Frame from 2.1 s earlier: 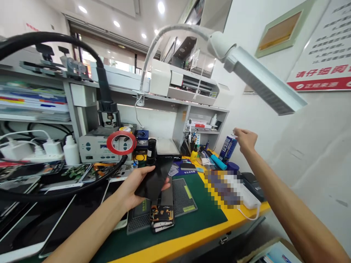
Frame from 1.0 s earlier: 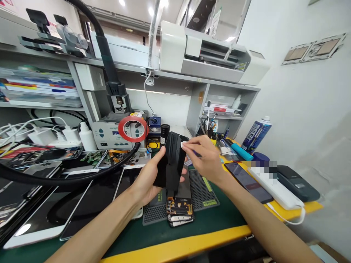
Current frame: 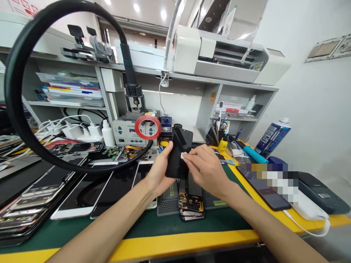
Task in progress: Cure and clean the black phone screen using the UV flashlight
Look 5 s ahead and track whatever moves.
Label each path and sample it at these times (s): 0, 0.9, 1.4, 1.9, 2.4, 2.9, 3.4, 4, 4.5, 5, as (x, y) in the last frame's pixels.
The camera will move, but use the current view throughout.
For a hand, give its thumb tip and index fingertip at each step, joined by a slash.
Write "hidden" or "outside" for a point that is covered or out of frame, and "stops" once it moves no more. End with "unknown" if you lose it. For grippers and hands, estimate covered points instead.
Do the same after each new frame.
black phone screen: (179, 150) (174, 146) (170, 145) (171, 144) (172, 143) (171, 144) (167, 139) (169, 140) (169, 139) (165, 139)
small white cleaning wipe: (183, 156) (167, 170) (174, 169) (166, 168) (163, 166) (164, 166) (177, 164) (179, 158) (176, 161) (169, 162)
left hand: (174, 143)/(189, 144) (165, 138)/(185, 143) (162, 135)/(180, 138) (163, 135)/(182, 139) (165, 138)/(183, 142) (163, 136)/(181, 140) (156, 131)/(179, 133) (158, 131)/(180, 134) (159, 131)/(180, 132) (153, 131)/(177, 133)
right hand: (188, 159)/(184, 157) (175, 176)/(169, 178) (179, 174)/(173, 173) (174, 174)/(168, 173) (169, 172)/(163, 174) (170, 171)/(165, 171) (180, 171)/(175, 168) (181, 161)/(179, 161) (178, 165)/(175, 162) (174, 167)/(168, 165)

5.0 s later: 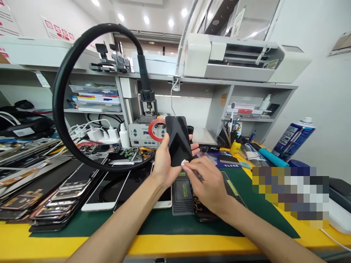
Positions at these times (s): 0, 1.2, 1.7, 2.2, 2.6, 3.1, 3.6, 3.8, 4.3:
black phone screen: (179, 141) (188, 144) (192, 147) (195, 166) (195, 166) (195, 168) (199, 167) stops
small white cleaning wipe: (184, 163) (177, 170) (180, 166) (195, 145) (196, 144) (194, 146) (205, 138) (199, 141) (211, 139)
left hand: (167, 133)/(190, 135) (174, 136)/(197, 137) (176, 138)/(200, 140) (185, 141)/(206, 147) (186, 142)/(208, 151) (193, 145)/(207, 150) (195, 147)/(211, 160) (195, 148)/(211, 161) (197, 150)/(216, 170)
right hand: (188, 168)/(183, 166) (182, 171)/(179, 171) (185, 167)/(183, 169) (197, 150)/(194, 150) (199, 148)/(196, 147) (198, 150)/(195, 149) (207, 143)/(203, 142) (202, 145)/(200, 144) (214, 142)/(211, 143)

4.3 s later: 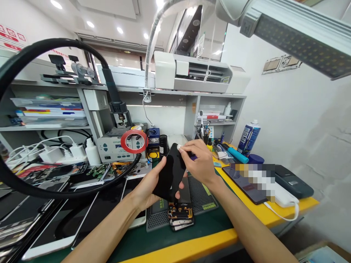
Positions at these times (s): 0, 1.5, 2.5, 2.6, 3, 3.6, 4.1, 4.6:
black phone screen: (171, 172) (171, 169) (172, 171) (172, 171) (174, 173) (172, 171) (167, 161) (167, 166)
small white cleaning wipe: (179, 147) (193, 147) (193, 150) (192, 150) (190, 150) (185, 150) (157, 182) (160, 168)
left hand: (168, 159)/(187, 175) (161, 157)/(183, 169) (162, 160)/(185, 173) (163, 159)/(185, 172) (167, 160)/(188, 172) (165, 157)/(187, 169) (160, 155)/(173, 159) (162, 157)/(175, 162)
right hand: (183, 149)/(180, 151) (197, 151)/(196, 150) (197, 151)/(198, 153) (196, 152)/(197, 153) (193, 152)/(194, 153) (191, 153)/(190, 151) (165, 180)/(165, 183) (165, 170)/(166, 172)

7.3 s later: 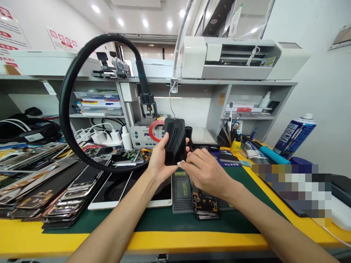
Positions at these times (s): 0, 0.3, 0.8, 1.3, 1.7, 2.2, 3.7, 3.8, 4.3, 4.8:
black phone screen: (175, 142) (171, 139) (175, 140) (170, 137) (167, 138) (166, 141) stops
small white cleaning wipe: (180, 164) (189, 158) (188, 154) (185, 154) (185, 153) (175, 163) (176, 164) (175, 165) (188, 153) (174, 164)
left hand: (170, 134)/(185, 135) (169, 133)/(182, 132) (180, 138)/(185, 133) (170, 133)/(183, 130) (169, 135)/(182, 134) (170, 140)/(178, 137) (171, 141)/(178, 138) (171, 142)/(180, 139) (170, 143)/(179, 138) (169, 141)/(182, 139)
right hand: (187, 166)/(182, 165) (194, 160)/(191, 160) (191, 158)/(188, 155) (186, 154)/(185, 153) (186, 153)/(187, 152) (178, 166)/(173, 165) (183, 168)/(176, 166) (181, 170)/(174, 169) (193, 156)/(187, 154) (180, 169)/(173, 166)

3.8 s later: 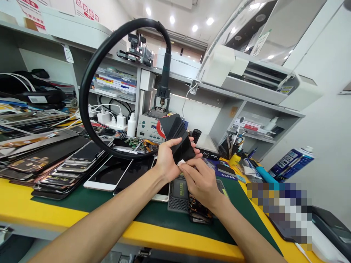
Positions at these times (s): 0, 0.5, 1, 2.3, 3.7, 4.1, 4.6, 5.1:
black phone screen: (178, 138) (177, 138) (179, 138) (177, 139) (193, 149) (194, 150) (200, 158) (202, 166)
small white cleaning wipe: (181, 163) (195, 155) (181, 162) (190, 157) (202, 153) (203, 153) (221, 143) (222, 145)
left hand: (183, 140)/(192, 139) (182, 141)/(191, 138) (182, 139)/(195, 140) (184, 139)/(191, 138) (192, 137)/(204, 158) (189, 137)/(207, 158) (197, 143)/(212, 174) (199, 148)/(210, 187)
right hand: (186, 170)/(179, 166) (200, 159)/(194, 155) (186, 168)/(181, 164) (192, 163)/(188, 159) (204, 157)/(201, 157) (206, 156)/(201, 155) (224, 148)/(221, 144) (226, 147)/(222, 147)

